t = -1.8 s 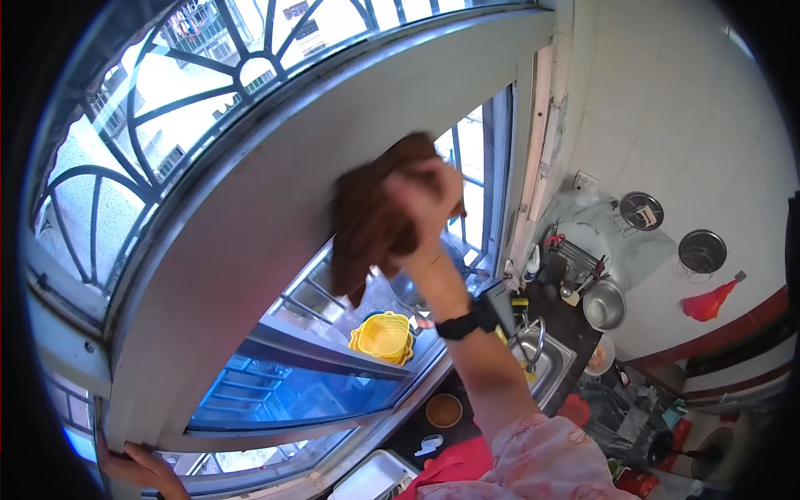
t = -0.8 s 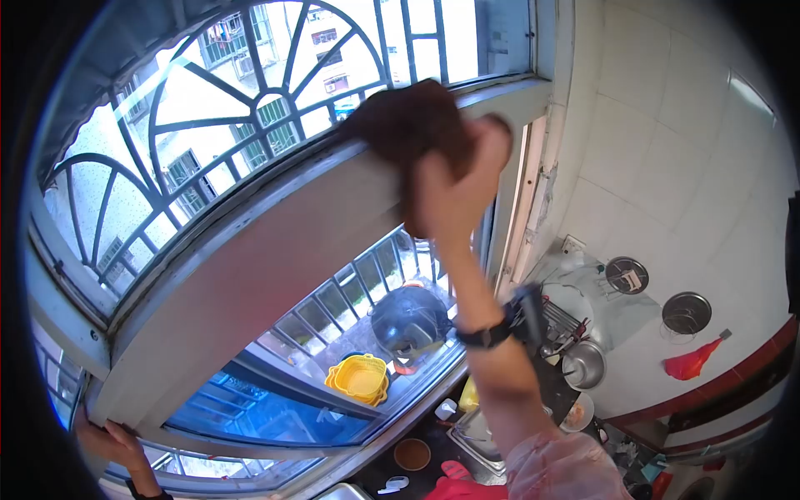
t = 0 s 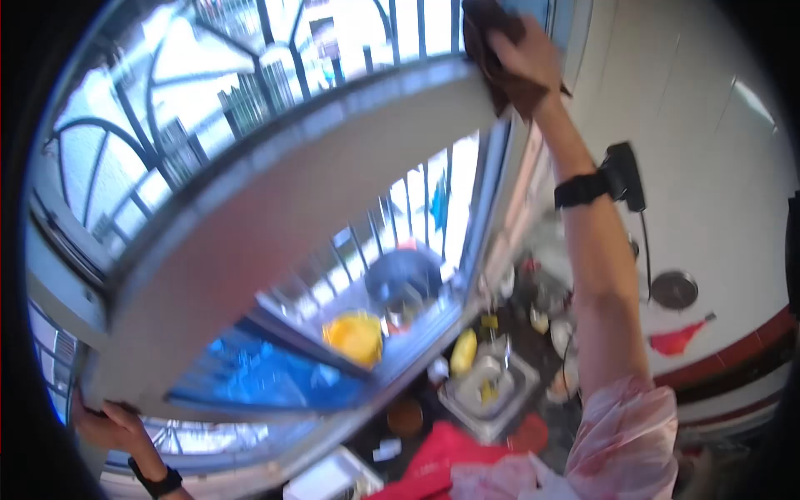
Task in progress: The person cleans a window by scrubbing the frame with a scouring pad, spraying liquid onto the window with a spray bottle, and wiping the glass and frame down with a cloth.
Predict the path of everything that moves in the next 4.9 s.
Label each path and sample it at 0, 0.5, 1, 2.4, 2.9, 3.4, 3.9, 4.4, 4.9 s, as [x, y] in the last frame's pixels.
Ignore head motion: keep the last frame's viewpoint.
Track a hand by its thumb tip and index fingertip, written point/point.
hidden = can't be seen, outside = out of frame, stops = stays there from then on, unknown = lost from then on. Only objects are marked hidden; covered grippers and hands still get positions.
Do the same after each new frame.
brown cloth: [500, 56] [479, 94] [452, 143] [592, 17] hidden hidden hidden hidden [572, 45]

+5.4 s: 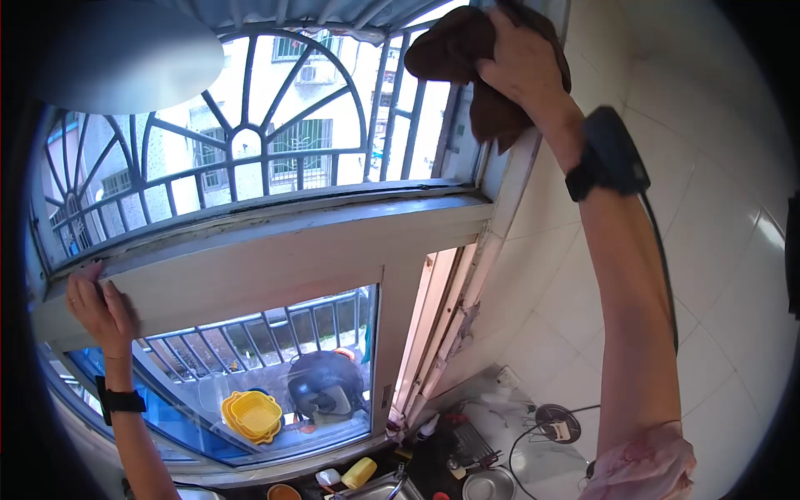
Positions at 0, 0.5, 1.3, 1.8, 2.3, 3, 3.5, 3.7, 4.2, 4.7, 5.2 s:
brown cloth: [481, 65] [434, 194] [472, 84] [276, 86] hidden [62, 309] hidden hidden hidden hidden hidden
right hand: [480, 57]/[488, 12] [439, 197]/[448, 162] [451, 77]/[509, 60] [289, 79]/[301, 45] unknown

